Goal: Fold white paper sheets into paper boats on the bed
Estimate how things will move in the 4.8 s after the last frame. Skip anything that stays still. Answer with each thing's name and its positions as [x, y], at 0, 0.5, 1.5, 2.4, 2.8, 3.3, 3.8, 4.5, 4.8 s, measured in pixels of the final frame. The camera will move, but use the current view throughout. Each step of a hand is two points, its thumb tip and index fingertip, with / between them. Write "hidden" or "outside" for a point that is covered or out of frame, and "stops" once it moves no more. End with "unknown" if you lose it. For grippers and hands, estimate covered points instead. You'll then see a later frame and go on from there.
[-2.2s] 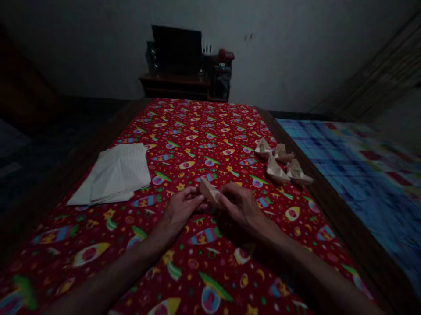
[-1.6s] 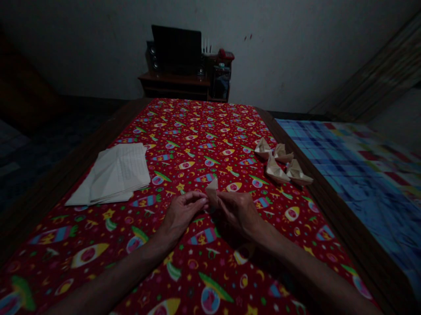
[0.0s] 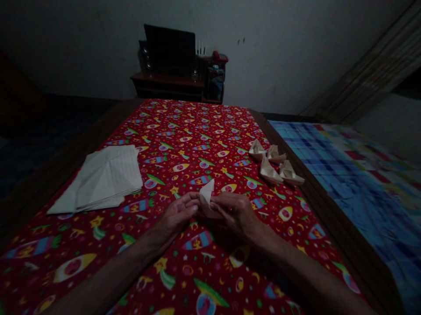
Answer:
folded paper boat: [207, 198] [212, 197] [269, 169] [273, 169] [273, 169] [275, 168] stops
left hand: [202, 206]/[207, 196] [203, 207]/[208, 189] [203, 207]/[208, 200] [205, 209]/[210, 204] stops
right hand: [213, 205]/[210, 211] [218, 198]/[215, 208] [278, 162]/[284, 170] [278, 168]/[277, 173] [279, 170]/[278, 174] [284, 163]/[283, 166] [278, 166]/[278, 170] [279, 166]/[279, 169] [283, 164]/[282, 167]

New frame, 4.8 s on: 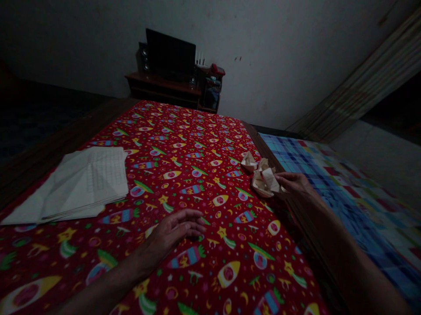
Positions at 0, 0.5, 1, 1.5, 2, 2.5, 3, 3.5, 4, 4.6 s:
left hand: [195, 223]/[202, 217] [195, 223]/[202, 217] [239, 189]/[244, 189] [255, 179]/[256, 181] [255, 180]/[257, 183] [254, 181]/[256, 184] [253, 182]/[255, 184] [254, 181]/[256, 185] [258, 176]/[259, 172] [255, 171]/[255, 181]
right hand: [273, 177]/[271, 180] [272, 178]/[269, 180] [271, 178]/[268, 181] [268, 180]/[263, 181] [265, 182]/[263, 183] [263, 181]/[263, 182] [264, 184]/[263, 187] [262, 187]/[263, 187] [263, 188]/[262, 191] [261, 186]/[262, 193]

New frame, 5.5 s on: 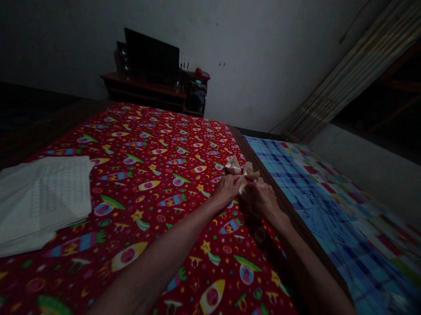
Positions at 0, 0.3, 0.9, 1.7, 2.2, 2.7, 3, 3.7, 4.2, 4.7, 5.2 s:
white paper sheet: [43, 194] [43, 194] [43, 194] [43, 194] [43, 194] [43, 194] [44, 197] [41, 205] [79, 213] [157, 228] [162, 235]
left hand: [242, 178]/[243, 183] [230, 176]/[239, 171] [163, 217]/[184, 204] unknown
right hand: [247, 191]/[249, 195] [249, 190]/[248, 192] [230, 212]/[233, 221] [184, 260]/[191, 266] [184, 261]/[191, 268] [184, 262]/[190, 269] [183, 262]/[191, 269] [183, 263]/[191, 269] [185, 261]/[192, 268] [190, 256]/[180, 248] [193, 263]/[182, 259]

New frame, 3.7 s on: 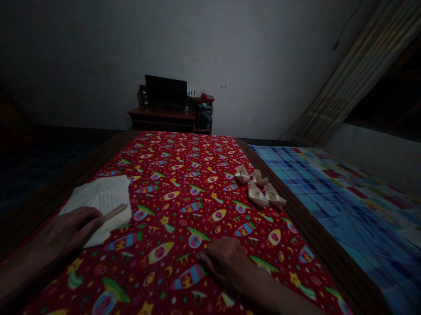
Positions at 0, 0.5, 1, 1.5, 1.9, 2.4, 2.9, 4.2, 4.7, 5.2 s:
white paper sheet: [100, 213] [127, 216] [181, 229] [185, 235] [188, 234] [189, 229] [188, 224] stops
left hand: [104, 217]/[102, 223] [140, 236]/[139, 240] [190, 263]/[190, 270] [164, 264]/[187, 251] [169, 253]/[178, 255] [174, 231]/[177, 207] [188, 244]/[200, 227] [182, 241]/[192, 225] [184, 243]/[195, 227] [192, 245]/[202, 229]
right hand: [205, 260]/[212, 267] [206, 258]/[212, 266] [210, 254]/[201, 245] [213, 259]/[203, 256] [217, 256]/[210, 256] [209, 231]/[210, 238] [204, 221]/[206, 224] [213, 222]/[207, 210] [204, 212]/[206, 213] [204, 210]/[207, 213]

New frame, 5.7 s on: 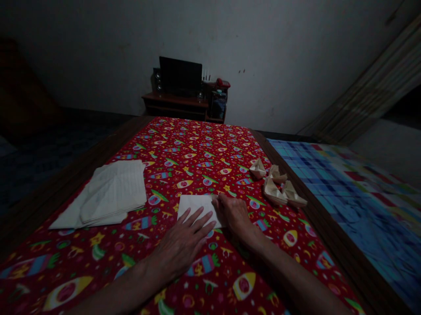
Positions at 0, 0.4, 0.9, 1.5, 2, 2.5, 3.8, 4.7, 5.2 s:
white paper sheet: [199, 212] [201, 210] [200, 211] [201, 211] [201, 211] [201, 210] [211, 223] [211, 219] [210, 219]
left hand: [204, 237]/[216, 225] [204, 240]/[214, 228] [182, 245]/[195, 228] [185, 243]/[195, 224] [187, 234]/[197, 218] [186, 229]/[197, 212] [197, 235]/[200, 239] [204, 214]/[206, 200] [216, 252]/[224, 228]
right hand: [217, 200]/[220, 203] [207, 242]/[203, 216] [221, 257]/[216, 225] [211, 258]/[208, 227] [211, 234]/[207, 229] [205, 229]/[200, 225] [229, 240]/[222, 242] [228, 221]/[231, 231] [228, 221]/[230, 231]

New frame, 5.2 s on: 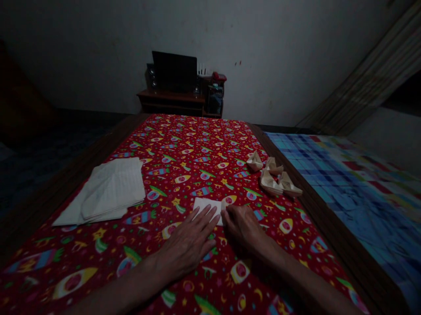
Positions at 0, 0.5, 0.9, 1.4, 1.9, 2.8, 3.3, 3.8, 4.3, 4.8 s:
left hand: [214, 241]/[222, 219] [212, 242]/[221, 220] [212, 241]/[221, 221] [213, 242]/[221, 222] [199, 242]/[207, 224] [196, 240]/[204, 224] [194, 225]/[203, 223] [191, 218]/[201, 200] [195, 228]/[201, 229] [197, 224]/[195, 232]
right hand: [226, 212]/[229, 222] [225, 213]/[230, 224] [225, 212]/[229, 222] [227, 214]/[227, 217] [222, 246]/[216, 225] [226, 238]/[220, 228] [222, 219]/[226, 208] [224, 218]/[220, 220] [214, 225]/[213, 228] [217, 224]/[218, 229]

